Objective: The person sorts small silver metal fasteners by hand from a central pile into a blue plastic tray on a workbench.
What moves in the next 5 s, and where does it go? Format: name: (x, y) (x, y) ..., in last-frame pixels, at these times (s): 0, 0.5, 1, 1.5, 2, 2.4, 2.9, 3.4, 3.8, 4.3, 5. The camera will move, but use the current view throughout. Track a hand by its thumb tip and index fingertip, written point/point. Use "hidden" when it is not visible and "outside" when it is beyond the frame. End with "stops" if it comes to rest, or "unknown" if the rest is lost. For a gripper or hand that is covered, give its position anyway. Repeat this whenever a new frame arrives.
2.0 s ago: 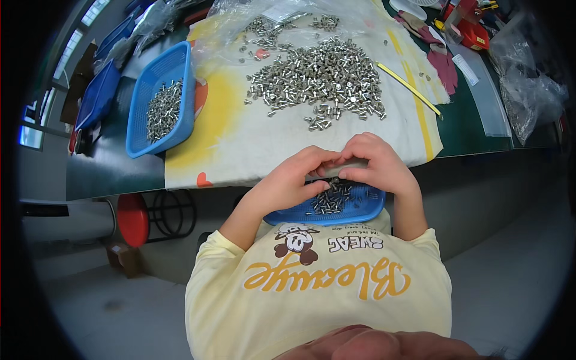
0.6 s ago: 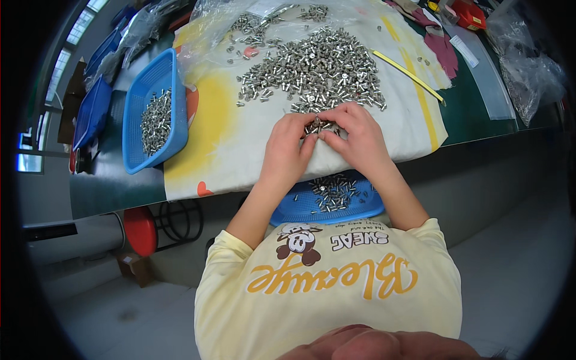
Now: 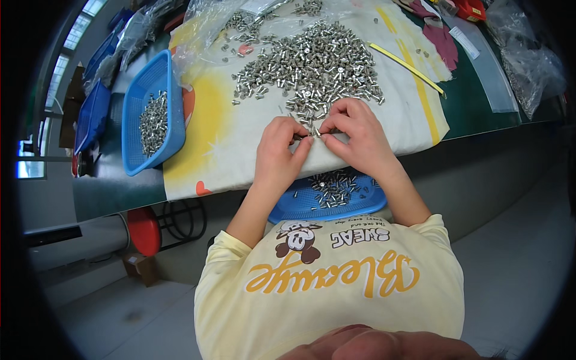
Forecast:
bunch of small silver fasteners: (312, 131) (313, 132) (312, 132) (310, 132) (311, 136) (313, 136) (310, 136) (311, 139) (307, 142) (299, 146) (315, 140)
left hand: (309, 141)/(303, 131) (310, 142)/(305, 132) (310, 139)/(301, 135) (302, 140)/(300, 128) (302, 144)/(301, 128) (289, 140)/(296, 122) (293, 143)/(298, 119) (298, 148)/(298, 121) (287, 148)/(290, 122) (281, 150)/(285, 125) (302, 146)/(300, 121)
right hand: (328, 137)/(327, 128) (330, 136)/(323, 124) (326, 137)/(323, 126) (325, 135)/(327, 125) (326, 144)/(333, 133) (330, 140)/(335, 132) (330, 140)/(334, 132) (329, 144)/(334, 137) (325, 152)/(331, 141) (316, 155)/(322, 147) (330, 149)/(335, 137)

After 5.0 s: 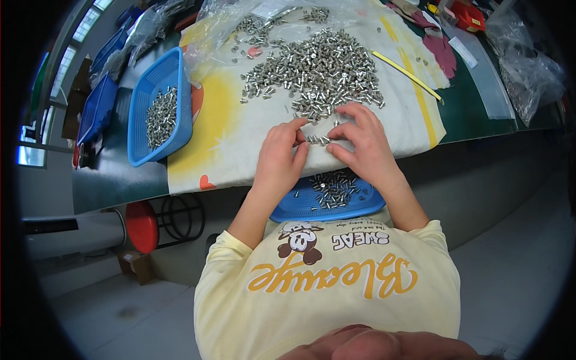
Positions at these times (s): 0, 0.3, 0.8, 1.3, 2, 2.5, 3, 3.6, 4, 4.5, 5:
bunch of small silver fasteners: hidden hidden hidden hidden hidden hidden (324, 121) (326, 131) stops
left hand: (305, 146)/(304, 121) (307, 145)/(308, 120) (308, 146)/(307, 118) (308, 146)/(309, 122) (309, 145)/(306, 119) (313, 153)/(318, 128) (310, 133)/(306, 112) (314, 137)/(316, 123) (313, 141)/(314, 128) (314, 141)/(315, 126) (311, 140)/(314, 121)
right hand: (331, 149)/(337, 138) (333, 144)/(337, 134) (330, 144)/(338, 138) (331, 145)/(339, 139) (329, 147)/(339, 142) (329, 152)/(333, 142) (339, 133)/(342, 118) (330, 135)/(332, 125) (331, 141)/(334, 131) (334, 138)/(329, 128) (328, 139)/(323, 117)

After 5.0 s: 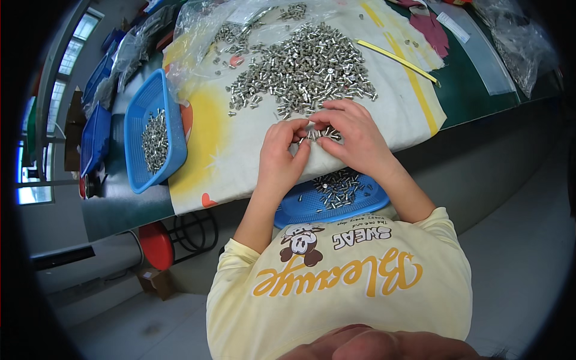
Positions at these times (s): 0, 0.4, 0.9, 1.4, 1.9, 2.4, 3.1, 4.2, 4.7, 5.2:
bunch of small silver fasteners: (320, 135) (318, 136) (318, 137) (319, 138) (326, 132) (330, 125) (318, 136) (311, 141) (310, 141) (317, 139)
left hand: (306, 143)/(306, 123) (305, 142)/(304, 122) (307, 144)/(307, 125) (302, 146)/(302, 127) (313, 143)/(308, 120) (320, 140)/(313, 117) (313, 145)/(310, 121) (295, 148)/(294, 121) (296, 144)/(298, 127) (304, 150)/(303, 128)
right hand: (323, 140)/(315, 119) (322, 140)/(314, 114) (321, 146)/(312, 109) (327, 143)/(316, 107) (344, 145)/(334, 117) (350, 112)/(347, 101) (335, 142)/(341, 133) (329, 146)/(332, 140) (326, 148)/(331, 140) (337, 143)/(337, 130)

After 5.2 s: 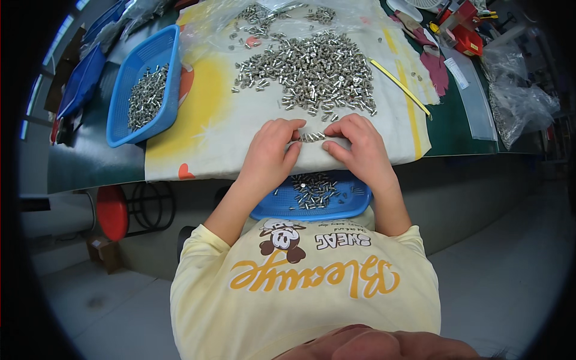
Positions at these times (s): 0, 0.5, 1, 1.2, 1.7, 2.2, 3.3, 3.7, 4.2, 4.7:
bunch of small silver fasteners: (311, 137) (311, 135) (310, 138) (310, 138) (311, 144) (306, 171) hidden hidden hidden hidden
left hand: (296, 144)/(302, 123) (298, 143)/(302, 120) (299, 140)/(299, 119) (305, 140)/(304, 117) (304, 150)/(309, 125) (298, 173)/(311, 146) (298, 120)/(303, 107) (300, 121)/(300, 109) (301, 122)/(301, 112) (297, 122)/(300, 112)
right hand: (328, 145)/(332, 134) (326, 140)/(330, 129) (318, 137)/(327, 135) (320, 139)/(329, 135) (320, 146)/(328, 139) (316, 174)/(315, 160) (309, 125)/(311, 112) (310, 124)/(311, 113) stops

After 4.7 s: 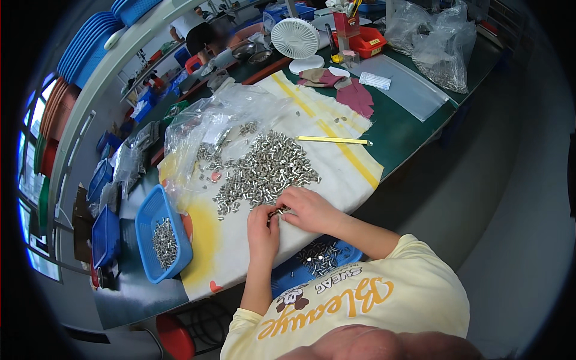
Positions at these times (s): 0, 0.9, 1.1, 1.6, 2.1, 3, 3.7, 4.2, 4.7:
bunch of small silver fasteners: (277, 212) (279, 217) (279, 217) (277, 220) (280, 220) (282, 222) (284, 222) (283, 223) (277, 228)
left hand: (275, 218)/(272, 210) (278, 226)/(273, 210) (275, 227)/(271, 211) (276, 226)/(273, 214) (275, 223)/(274, 217) (272, 230)/(271, 221) (278, 229)/(276, 216) (274, 233)/(267, 215) (270, 234)/(264, 217)
right hand: (285, 213)/(282, 207) (288, 218)/(282, 209) (289, 216)/(284, 208) (283, 219)/(284, 213) (285, 223)/(287, 215) (297, 216)/(292, 210) (293, 225)/(296, 216) (296, 221)/(295, 217) (290, 229)/(289, 223)

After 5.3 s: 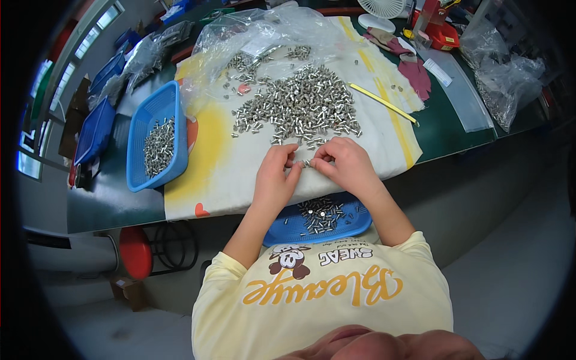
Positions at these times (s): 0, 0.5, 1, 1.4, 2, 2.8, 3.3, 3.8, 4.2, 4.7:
bunch of small silver fasteners: (306, 164) (304, 166) (305, 167) (318, 198) hidden hidden hidden hidden hidden hidden
bunch of small silver fasteners: hidden hidden hidden (309, 142) (303, 147) (306, 156) (300, 156) (302, 160) (300, 160) (300, 165)
left hand: (299, 166)/(296, 147) (300, 170)/(302, 152) (300, 171)/(303, 147) (313, 196)/(321, 168) (296, 155)/(298, 131) (295, 166)/(299, 143) (293, 162)/(297, 145) (294, 162)/(301, 146) (292, 167)/(294, 146) (294, 171)/(296, 144)
right hand: (314, 164)/(321, 161) (311, 172)/(319, 166) (310, 171)/(314, 164) (324, 193)/(323, 178) (307, 154)/(306, 140) (314, 162)/(314, 153) (308, 162)/(310, 154) (311, 163)/(315, 157) (310, 165)/(315, 160) (319, 166)/(322, 156)

